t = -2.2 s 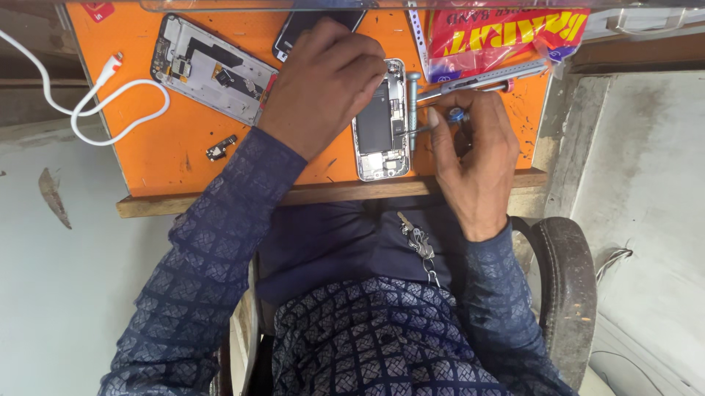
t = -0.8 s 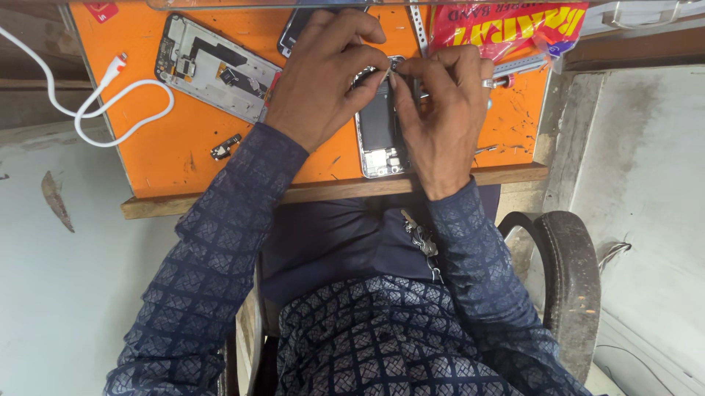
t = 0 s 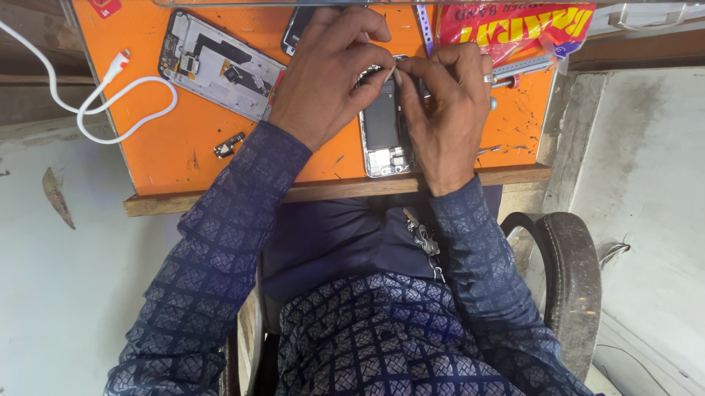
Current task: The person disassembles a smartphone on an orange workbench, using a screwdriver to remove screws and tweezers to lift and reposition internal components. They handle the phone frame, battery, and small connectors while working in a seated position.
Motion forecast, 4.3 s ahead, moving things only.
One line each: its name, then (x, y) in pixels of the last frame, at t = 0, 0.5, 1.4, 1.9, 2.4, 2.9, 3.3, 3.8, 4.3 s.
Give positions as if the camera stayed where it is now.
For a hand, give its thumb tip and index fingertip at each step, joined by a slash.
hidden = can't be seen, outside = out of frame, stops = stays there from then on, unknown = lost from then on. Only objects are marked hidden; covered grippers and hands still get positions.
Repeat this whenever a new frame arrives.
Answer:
left hand: (383, 79)/(381, 67) (382, 84)/(377, 73) (358, 95)/(351, 83) (336, 129)/(333, 114) (383, 122)/(385, 84) (384, 117)/(392, 84) (371, 114)/(399, 80) (368, 117)/(393, 86) (379, 115)/(390, 68)
right hand: (400, 76)/(407, 62) (402, 80)/(407, 64) (436, 85)/(437, 72) (474, 106)/(474, 99) (499, 53)/(492, 36) (498, 138)/(494, 126) (554, 81)/(553, 69) unknown

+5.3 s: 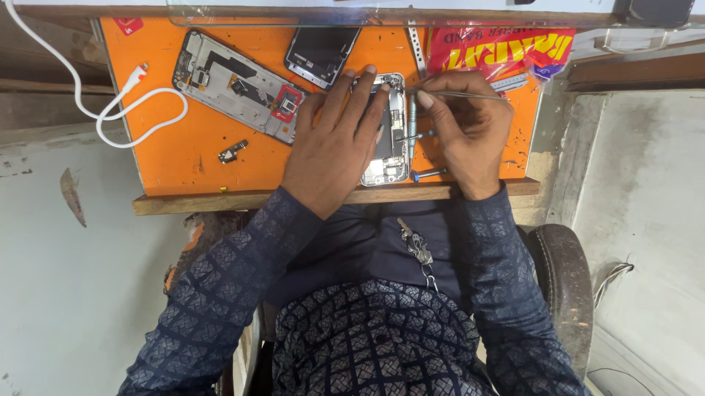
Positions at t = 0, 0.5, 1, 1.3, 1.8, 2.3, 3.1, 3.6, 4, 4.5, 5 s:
metal tweezers: (463, 95) (454, 92) (451, 91) (453, 90) (454, 87) (453, 89) (432, 118) (431, 115) stops
right hand: (423, 97)/(428, 84) (416, 92)/(420, 82) (414, 91)/(421, 79) (414, 90)/(421, 79) (415, 88)/(422, 77) (413, 89)/(424, 77) (403, 106)/(408, 91) stops

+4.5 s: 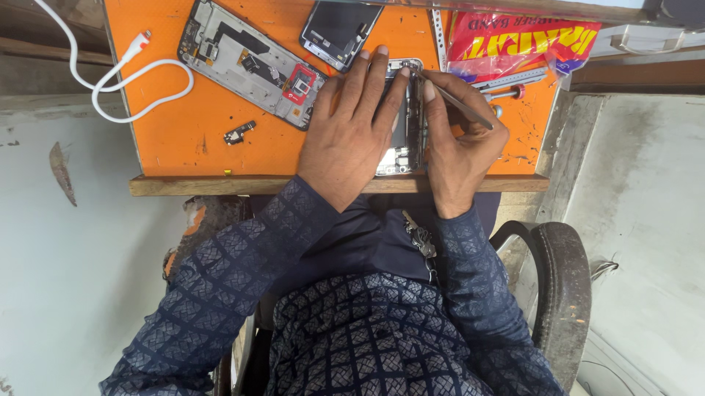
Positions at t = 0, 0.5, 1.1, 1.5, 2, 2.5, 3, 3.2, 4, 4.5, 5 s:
metal tweezers: (457, 103) (459, 101) (463, 100) (463, 100) (463, 100) stops
left hand: (389, 120)/(401, 67) (388, 121)/(400, 67) (388, 123)/(399, 69) (388, 124)/(400, 69) (389, 123)/(400, 70) (389, 124)/(399, 70) (390, 118)/(395, 66) (389, 93)/(391, 54) (389, 75)/(397, 53) (397, 71)/(399, 51) (403, 68)/(398, 52)
right hand: (426, 90)/(431, 76) (427, 89)/(431, 75) (430, 88)/(433, 74) (430, 88)/(434, 74) (431, 87)/(433, 73) (431, 85)/(433, 70) (433, 83)/(437, 69) stops

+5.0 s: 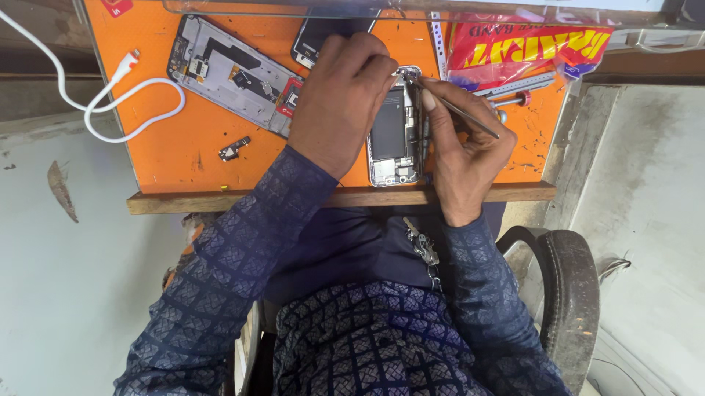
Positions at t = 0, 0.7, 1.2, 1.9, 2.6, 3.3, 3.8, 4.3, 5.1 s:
metal tweezers: (462, 112) (461, 112) (463, 112) (465, 113) (434, 72) (432, 61) (429, 62) stops
left hand: (394, 84)/(389, 69) (396, 81)/(389, 68) (395, 80)/(390, 68) (395, 72)/(388, 70) (390, 75)/(386, 72) (390, 74)/(383, 71) (388, 72)/(383, 70) (385, 74)/(386, 67) (384, 93)/(384, 80)
right hand: (426, 100)/(432, 83) (427, 98)/(432, 81) (427, 98)/(432, 81) (430, 99)/(435, 86) (411, 84)/(419, 59) (405, 73)/(413, 63) (404, 74)/(414, 66) (402, 73)/(414, 63) (408, 74)/(424, 72)

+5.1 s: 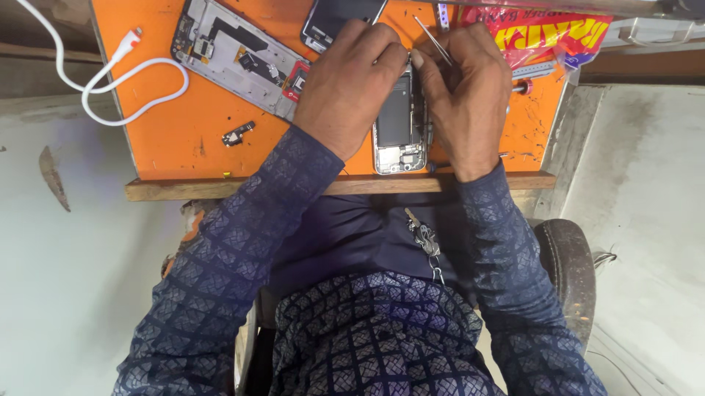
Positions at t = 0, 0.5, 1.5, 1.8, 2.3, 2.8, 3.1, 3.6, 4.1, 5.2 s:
metal tweezers: (436, 44) (441, 45) (417, 90) (414, 90) (422, 83) (420, 84) (415, 91) (412, 103) (410, 103) (412, 109)
left hand: (394, 75)/(395, 62) (396, 79)/(402, 58) (406, 63)/(404, 52) (404, 59)/(403, 48) (399, 66)/(408, 46) (393, 69)/(390, 56) (394, 60)/(396, 46) (396, 56)/(401, 48) (393, 56)/(397, 53) (415, 45)/(409, 29)
right hand: (418, 56)/(434, 54) (433, 56)/(434, 44) (432, 91)/(424, 57) (433, 88)/(422, 50) (431, 86)/(426, 56) (428, 86)/(424, 52) (424, 92)/(418, 46) (431, 97)/(422, 48) (428, 94)/(422, 50) (424, 108)/(421, 53)

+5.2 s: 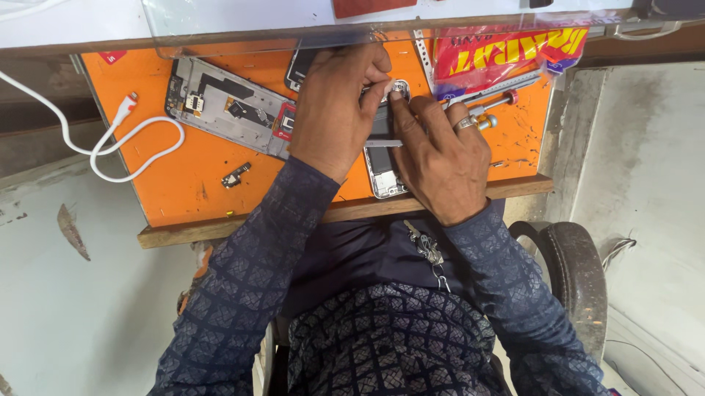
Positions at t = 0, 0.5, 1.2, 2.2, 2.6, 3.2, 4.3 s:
metal tweezers: (393, 143) (394, 140) (401, 150) (411, 154) (487, 131) hidden hidden
right hand: (406, 139)/(394, 91) (402, 137)/(392, 92) (404, 136)/(397, 100) (416, 123)/(413, 94) (493, 142)/(496, 129) (475, 154)/(479, 133) (421, 131)/(399, 91)

